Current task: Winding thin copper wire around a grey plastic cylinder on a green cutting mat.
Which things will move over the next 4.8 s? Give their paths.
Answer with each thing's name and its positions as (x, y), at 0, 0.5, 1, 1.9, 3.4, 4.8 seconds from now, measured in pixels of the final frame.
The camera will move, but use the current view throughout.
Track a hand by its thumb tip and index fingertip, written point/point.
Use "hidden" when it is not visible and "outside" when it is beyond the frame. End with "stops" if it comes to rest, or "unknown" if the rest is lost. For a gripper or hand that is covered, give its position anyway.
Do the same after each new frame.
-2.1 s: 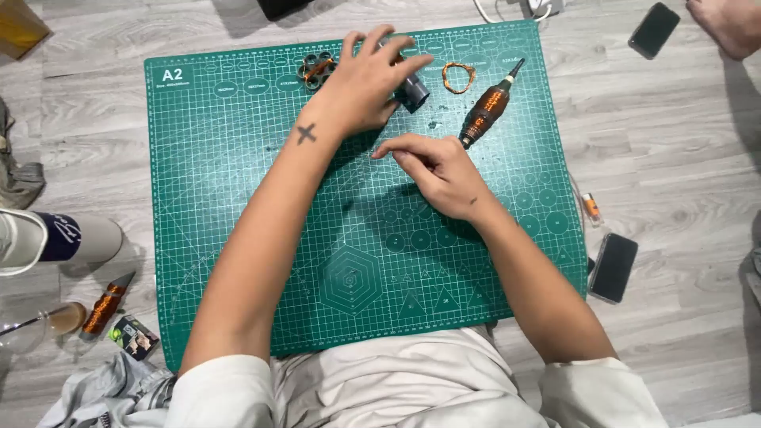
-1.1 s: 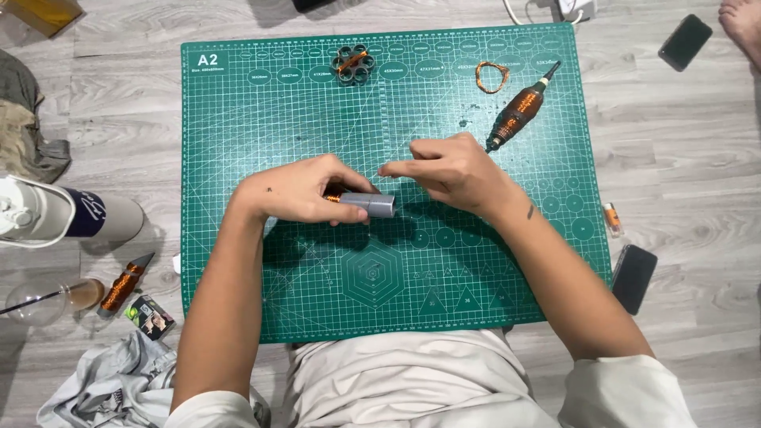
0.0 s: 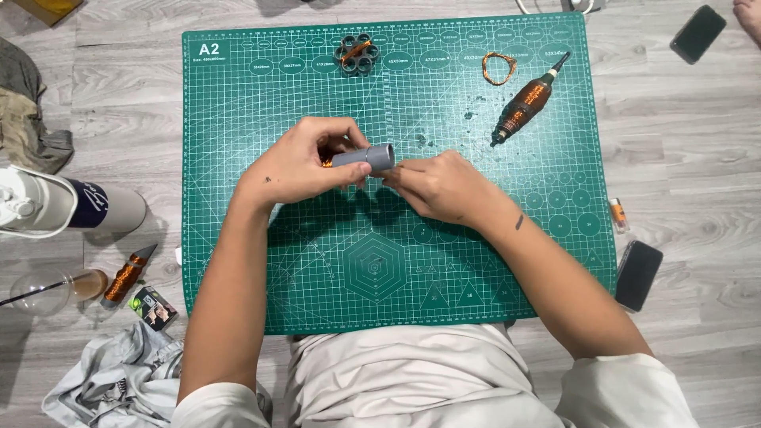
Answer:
grey plastic cylinder with copper wire windings: (358, 159) (363, 171) (372, 165) (361, 163) (390, 184) (376, 172)
left hand: (359, 171)/(368, 162) (369, 183)/(362, 170) (380, 178)/(369, 158) (363, 175)/(360, 157) (395, 196)/(394, 172) (379, 187)/(369, 160)
right hand: (394, 178)/(391, 181) (398, 180)/(394, 185) (404, 181)/(385, 185) (400, 190)/(390, 203) (418, 144)/(405, 159) (409, 194)/(388, 202)

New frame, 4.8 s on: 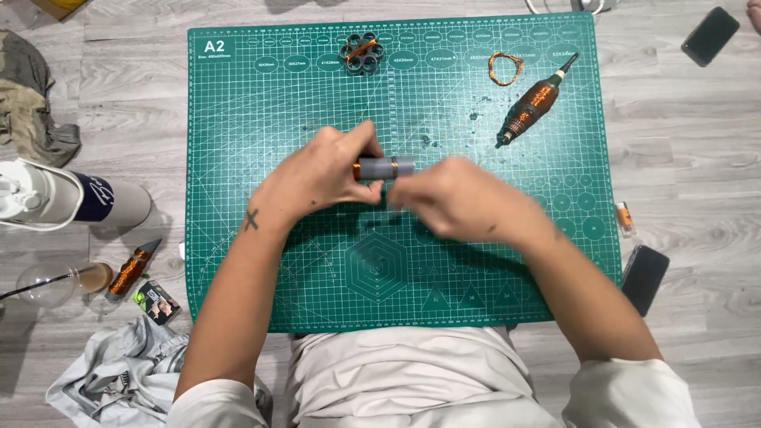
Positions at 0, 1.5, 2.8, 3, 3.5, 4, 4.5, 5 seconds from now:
grey plastic cylinder with copper wire windings: (379, 169) (386, 166) (398, 203) (385, 191) (390, 204) (374, 179) (386, 195) (379, 202)
left hand: (383, 184)/(373, 157) (382, 174)/(369, 156) (391, 218)/(388, 191) (383, 206)/(374, 179) (385, 217)/(381, 197) (371, 191)/(361, 172) (386, 209)/(372, 182) (374, 218)/(372, 192)
right hand: (413, 192)/(391, 199) (404, 220)/(387, 224) (412, 154)/(386, 152) (412, 198)/(390, 192) (418, 171)/(406, 181) (401, 220)/(392, 236) (413, 192)/(382, 188) (413, 176)/(386, 180)

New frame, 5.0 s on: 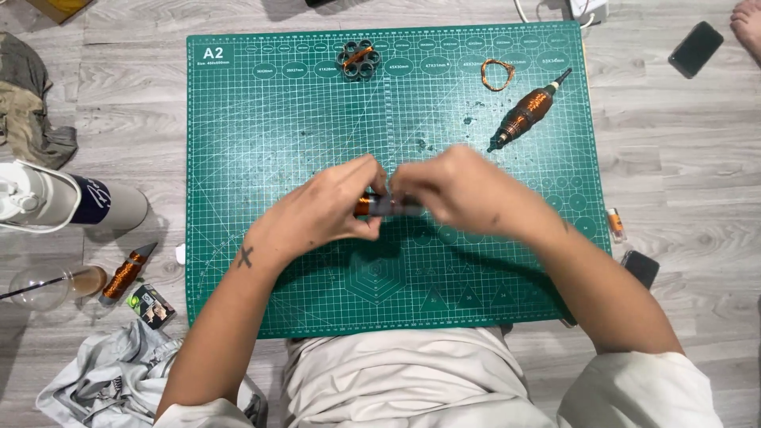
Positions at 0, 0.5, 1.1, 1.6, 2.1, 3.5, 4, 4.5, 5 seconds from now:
grey plastic cylinder with copper wire windings: (382, 206) (375, 188) (384, 200) (392, 215) (396, 209) (376, 184) (390, 214) (391, 215) (374, 191)
left hand: (376, 221)/(375, 195) (369, 200)/(359, 180) (382, 206)/(368, 186) (387, 228)/(376, 205) (385, 212)/(375, 197) (369, 197)/(359, 176) (384, 225)/(373, 202) (382, 230)/(374, 208) (367, 203)/(358, 188)
right hand: (415, 181)/(388, 185) (396, 240)/(379, 242) (409, 218)/(384, 208) (414, 177)/(388, 176) (400, 183)/(377, 182) (407, 226)/(393, 235) (407, 209)/(383, 209) (414, 182)/(398, 194) (401, 234)/(390, 248)

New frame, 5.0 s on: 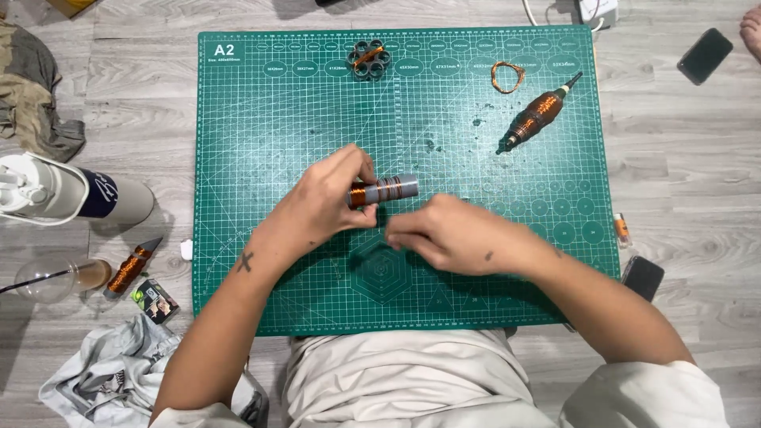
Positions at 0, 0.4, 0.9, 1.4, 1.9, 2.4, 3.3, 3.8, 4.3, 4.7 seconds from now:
grey plastic cylinder with copper wire windings: (380, 190) (401, 217) (401, 218) (384, 193) (404, 220) (395, 215) (386, 202) (397, 210) (407, 228) (385, 208)
left hand: (373, 202)/(364, 187) (394, 227)/(383, 209) (388, 229)/(384, 211) (381, 204)/(368, 185) (398, 232)/(387, 208) (391, 225)/(382, 205) (387, 219)/(372, 189) (388, 232)/(384, 199) (397, 248)/(395, 217) (389, 227)/(378, 201)
right hand: (407, 233)/(395, 247) (411, 191)/(395, 195) (416, 178)/(401, 188) (403, 238)/(395, 250) (416, 177)/(395, 180) (419, 192)/(401, 201) (415, 229)/(402, 235) (426, 201)/(399, 198) (425, 179)/(402, 179) (423, 209)/(393, 210)

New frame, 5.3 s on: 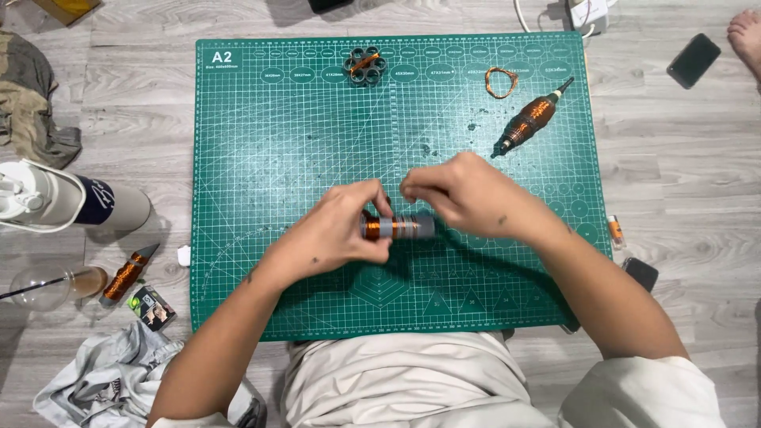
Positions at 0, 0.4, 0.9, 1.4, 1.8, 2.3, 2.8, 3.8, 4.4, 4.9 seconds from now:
grey plastic cylinder with copper wire windings: (396, 227) (384, 209) (384, 199) (385, 200) (399, 225) (404, 233) (396, 234) (396, 230) (397, 226) (389, 210)
left hand: (388, 250)/(380, 223) (383, 231)/(368, 202) (384, 223)/(368, 196) (385, 220)/(372, 191) (390, 242)/(387, 214) (391, 252)/(391, 222) (385, 250)/(385, 220) (386, 248)/(380, 223) (393, 245)/(385, 220) (391, 232)/(379, 206)
right hand: (421, 186)/(400, 187) (414, 245)/(394, 254) (410, 247)/(399, 258) (418, 228)/(401, 232) (418, 198)/(399, 200) (422, 186)/(399, 191) (416, 198)/(396, 199) (425, 196)/(402, 194) (427, 194)/(401, 196) (428, 224)/(402, 226)

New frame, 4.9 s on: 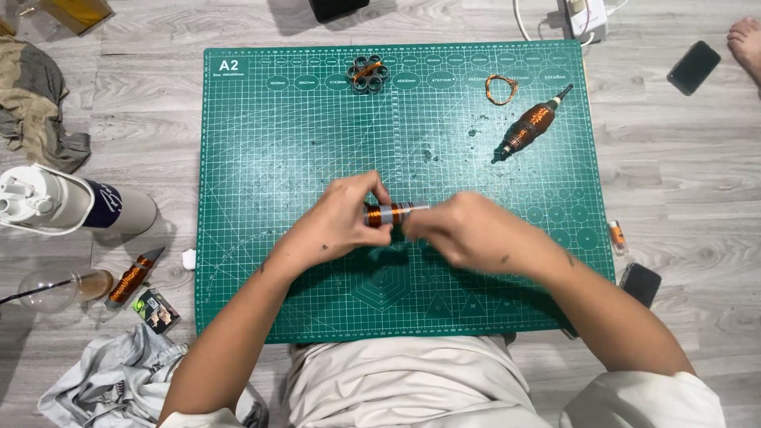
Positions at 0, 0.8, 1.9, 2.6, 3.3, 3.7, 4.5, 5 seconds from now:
grey plastic cylinder with copper wire windings: (391, 214) (402, 230) (393, 214) (383, 200) (385, 199) (388, 215) (384, 207) (384, 215)
left hand: (394, 235)/(382, 209) (395, 250)/(386, 223) (391, 234)/(380, 205) (377, 219)/(367, 191) (382, 221)/(373, 193) (378, 231)/(376, 200) (377, 230)/(367, 202) (376, 238)/(367, 210)
right hand: (429, 227)/(405, 229) (425, 201)/(405, 199) (420, 233)/(406, 232) (416, 251)/(396, 258) (420, 236)/(402, 242) (425, 230)/(411, 230) (418, 251)/(396, 253) (415, 249)/(398, 253)

